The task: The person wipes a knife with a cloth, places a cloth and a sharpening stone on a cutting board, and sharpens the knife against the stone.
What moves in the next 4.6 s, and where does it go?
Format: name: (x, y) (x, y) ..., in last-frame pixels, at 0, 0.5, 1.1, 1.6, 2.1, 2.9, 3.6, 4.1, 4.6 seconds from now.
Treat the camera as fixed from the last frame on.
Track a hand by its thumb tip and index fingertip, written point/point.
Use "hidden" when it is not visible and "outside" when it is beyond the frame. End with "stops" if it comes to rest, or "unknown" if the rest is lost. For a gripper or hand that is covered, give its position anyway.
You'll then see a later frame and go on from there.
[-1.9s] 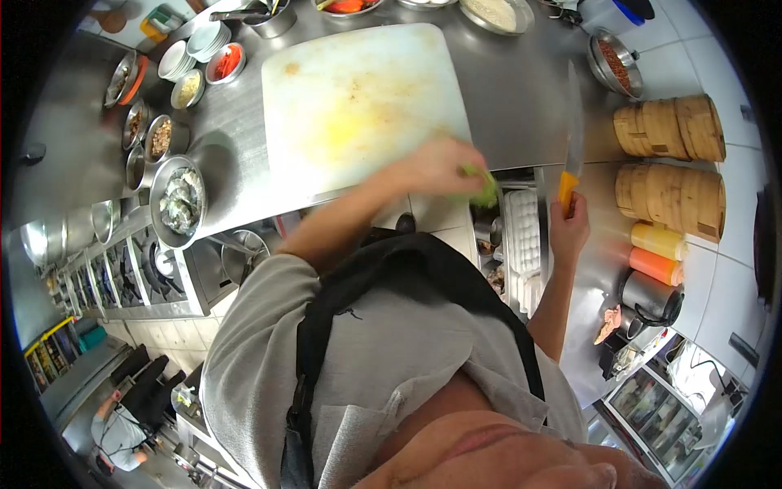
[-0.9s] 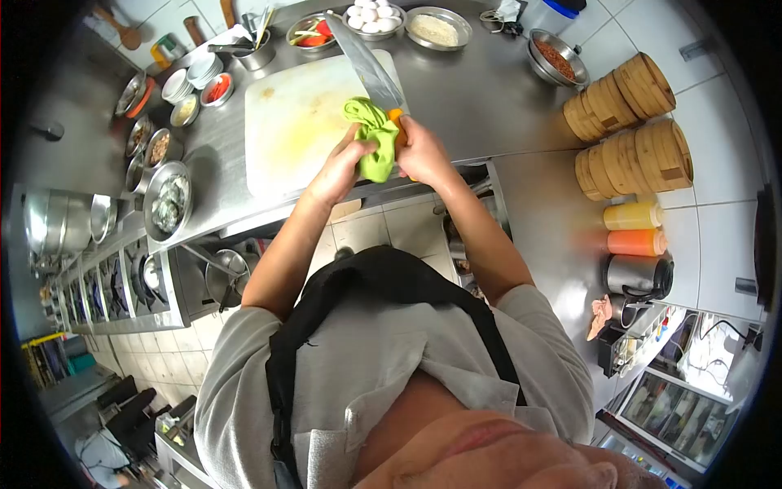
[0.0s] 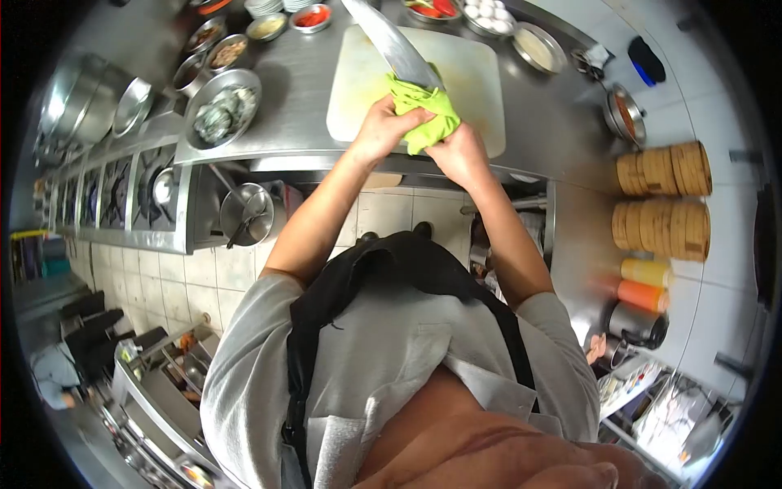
yellow-handled chef's knife: (409, 64) (406, 96) (393, 68) (441, 132) (421, 128) (441, 95) stops
green cloth: (425, 115) (359, 32) (406, 77) (284, 54) (293, 57) stops
steel bowl of peanuts: (626, 115) (626, 115) (626, 115) (626, 115) (626, 115) (626, 115) (626, 115) (615, 116) (602, 260)
left hand: (429, 111)/(430, 100) (350, 23)/(351, 21) (398, 72)/(399, 65) (318, 62)/(305, 77) (349, 64)/(375, 59) (369, 94)/(374, 99) (425, 63)/(419, 68) (467, 59)/(460, 59) (487, 72)/(487, 71)
right hand: (421, 140)/(427, 116) (425, 156)/(436, 141) (420, 146)/(429, 129) (456, 198)/(467, 188) (442, 195)/(452, 184) (497, 140)/(505, 142) (636, 135)/(626, 146) (620, 138)/(616, 140) (594, 295)/(589, 294)

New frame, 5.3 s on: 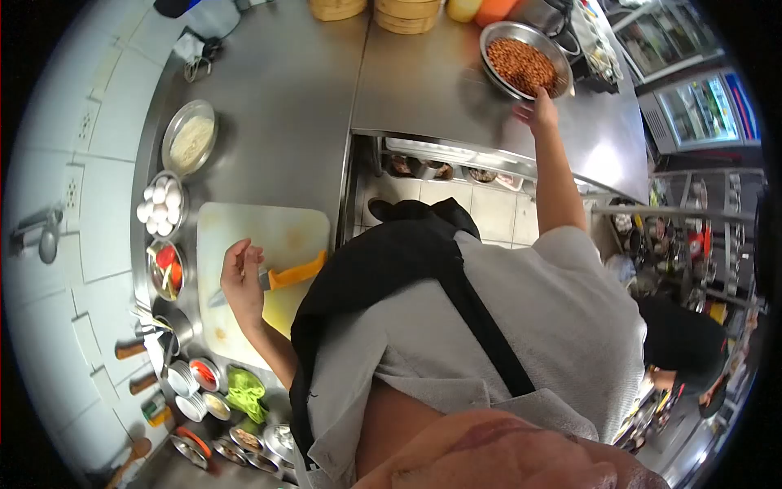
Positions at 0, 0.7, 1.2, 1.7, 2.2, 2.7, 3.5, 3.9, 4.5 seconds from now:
steel bowl of peanuts: (524, 62) (525, 66) (550, 67) (647, 125) (676, 175) (668, 124) (628, 60) (628, 60) hidden
empty steel bowl: hidden hidden (507, 79) (507, 79) (507, 79) (507, 79) (508, 78) (484, 128) (430, 305)
left hand: (250, 250)/(250, 241) (304, 211)/(301, 203) (389, 219)/(386, 206) (498, 184)/(491, 178) (597, 164)/(590, 161) (585, 163)/(577, 160) (523, 98)/(510, 111) (489, 159)/(485, 164) (445, 354)/(437, 346)
right hand: (537, 86)/(531, 94) (553, 94)/(549, 92) (574, 89)/(571, 92) (656, 148)/(652, 149) (677, 197)/(673, 197) (666, 141)/(662, 140) (636, 96)/(629, 94) (654, 129)/(649, 126) (472, 259)/(462, 256)

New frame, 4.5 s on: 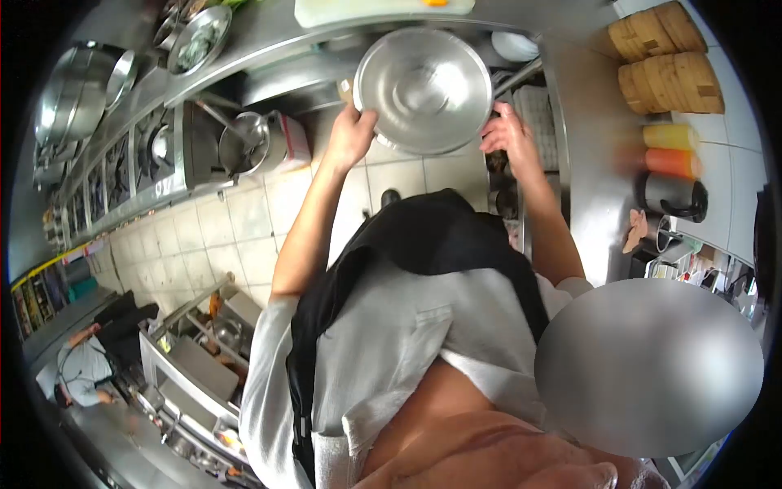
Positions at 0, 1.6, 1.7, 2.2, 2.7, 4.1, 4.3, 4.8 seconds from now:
empty steel bowl: (423, 90) (120, 77) (123, 78) hidden hidden hidden hidden hidden
left hand: (372, 110)/(372, 110) (121, 94)/(125, 99) (120, 91)/(126, 95) (133, 22)/(133, 23) outside outside stops
right hand: (488, 117)/(479, 119) (469, 132)/(465, 129) (468, 123)/(465, 123) (532, 17)/(534, 26) outside outside outside (583, 2)/(589, 7)

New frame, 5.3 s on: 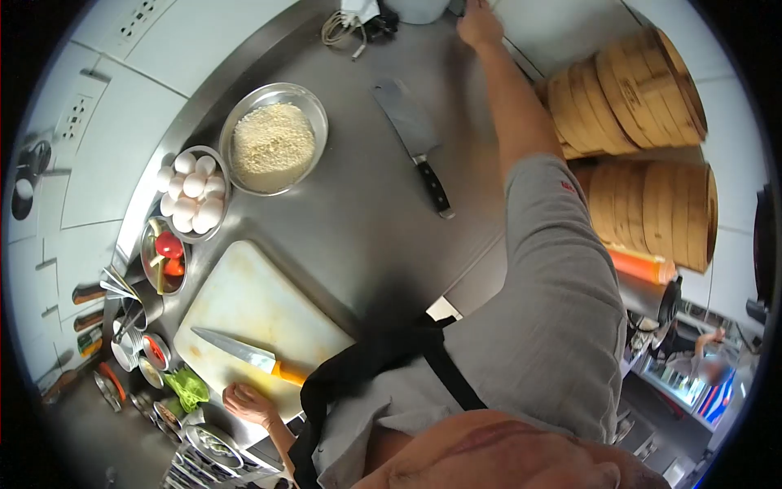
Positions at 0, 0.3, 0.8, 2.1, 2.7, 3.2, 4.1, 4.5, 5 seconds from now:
green cloth: (188, 388) (188, 388) (188, 388) (188, 388) (184, 392) (335, 466) (433, 433) (450, 439) (455, 443)
grey sharpening stone: (457, 7) (457, 6) (456, 4) (391, 238) stops
left hand: (240, 385)/(232, 385) (240, 385)/(232, 384) (239, 385)/(231, 385) (241, 390)/(232, 390) (203, 390)/(194, 388) (328, 477)/(323, 465) (436, 437)/(433, 420) (420, 450)/(424, 432) (410, 447)/(413, 422)
right hand: (472, 15)/(474, 0) (456, 0)/outside (449, 8)/(464, 4) (444, 218)/(441, 217) (436, 290)/(441, 273) (361, 466)/(341, 451) (438, 440)/(443, 430) (479, 444)/(471, 430) (505, 438)/(499, 431)

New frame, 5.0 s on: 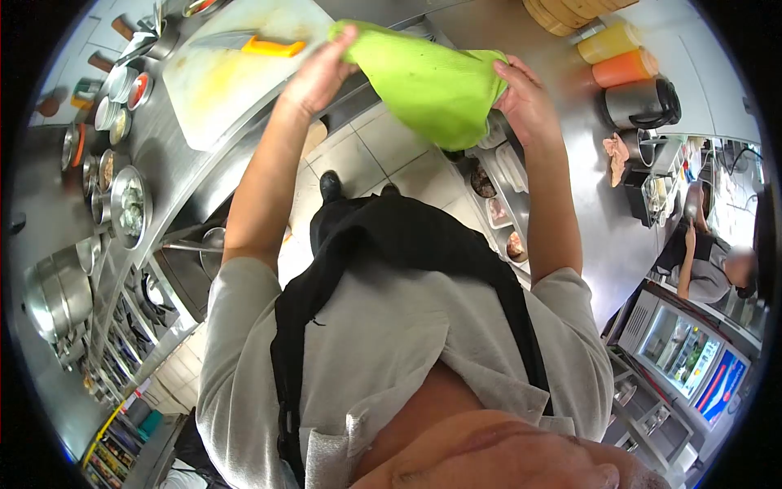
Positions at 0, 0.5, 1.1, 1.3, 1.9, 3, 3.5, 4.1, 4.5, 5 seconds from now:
yellow-handled chef's knife: (246, 44) (246, 44) (246, 44) (246, 44) (246, 44) (246, 44) (246, 44) (215, 72) stops
green cloth: (428, 83) (434, 72) (418, 28) (383, 59) (386, 111) (402, 64) (373, 96) (285, 36) stops
left hand: (362, 37)/(374, 41) (375, 31)/(378, 31) outside (346, 65)/(347, 58) (332, 93)/(329, 85) (391, 77)/(397, 72) (300, 69)/(291, 47) (228, 99)/(233, 84) (183, 104)/(171, 109) (195, 110)/(181, 126)
right hand: (500, 61)/(489, 58) (515, 53)/(518, 46) outside (428, 63)/(422, 59) (449, 99)/(454, 88) (417, 68)/(418, 58) (364, 63)/(360, 60) outside outside (317, 4)/(331, 4)

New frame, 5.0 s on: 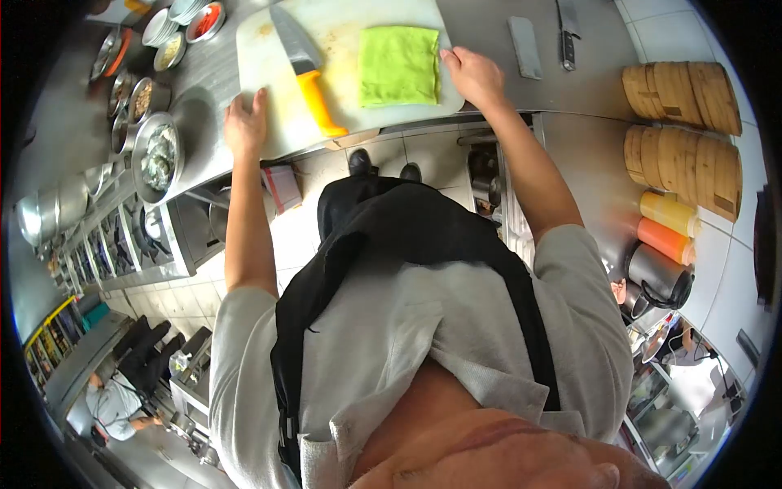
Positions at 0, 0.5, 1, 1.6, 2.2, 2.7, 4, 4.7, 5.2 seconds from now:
yellow-handled chef's knife: (305, 70) (306, 69) (309, 66) (493, 80) (523, 108) (465, 119) (452, 110) (443, 135) (446, 87)
grey sharpening stone: (525, 48) (511, 49) (390, 58) (404, 64) (402, 68) (389, 74) stops
left hand: (264, 91)/(241, 96) (317, 76)/(286, 93) (319, 71)/(313, 90) (430, 63)/(372, 50) (406, 82)/(391, 44) (400, 42)/outside (413, 47)/outside (407, 65)/(391, 4) (407, 36)/outside
right hand: (453, 47)/(464, 51) (491, 37)/(518, 31) (373, 88)/(389, 46) (478, 124)/(486, 109) (511, 148)/(520, 134) (494, 168)/(504, 138) (470, 157)/(483, 134) (466, 178)/(476, 155) (465, 139)/(477, 118)

